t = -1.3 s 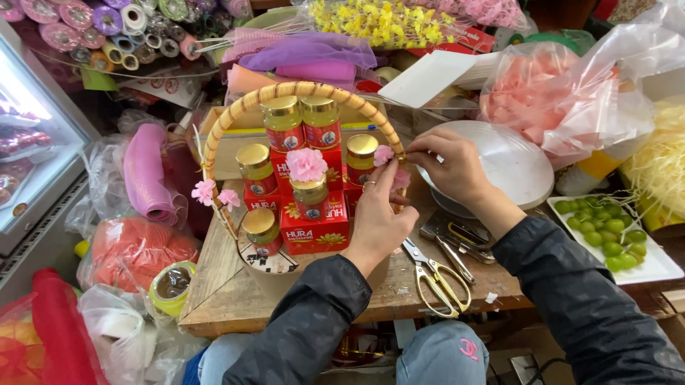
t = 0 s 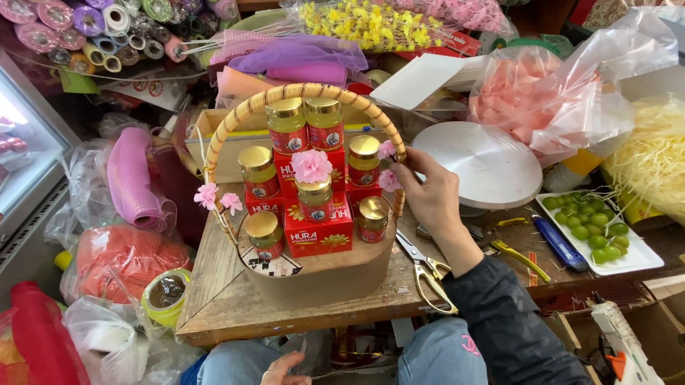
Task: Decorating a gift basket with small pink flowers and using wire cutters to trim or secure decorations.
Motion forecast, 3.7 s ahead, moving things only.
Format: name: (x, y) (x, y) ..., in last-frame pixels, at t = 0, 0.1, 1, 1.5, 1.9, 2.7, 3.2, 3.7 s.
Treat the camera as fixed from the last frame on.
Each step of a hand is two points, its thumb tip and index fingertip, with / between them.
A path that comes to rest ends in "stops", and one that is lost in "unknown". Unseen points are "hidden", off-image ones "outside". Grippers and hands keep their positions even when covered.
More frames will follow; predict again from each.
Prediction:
gold-handled scissors: (426, 271) (426, 271) (426, 271) (426, 271) (422, 264) (428, 268) (479, 245) (471, 238)
left hand: (312, 377)/(302, 352) (315, 377)/(308, 354) (315, 376)/(310, 359) outside outside unknown
right hand: (394, 167)/(401, 149) (387, 165)/(400, 154) (390, 171)/(405, 150) (424, 236)/(429, 226) (426, 276)/(426, 268) (432, 290)/(442, 284) (479, 263)/(490, 256) (418, 255)/(431, 227)

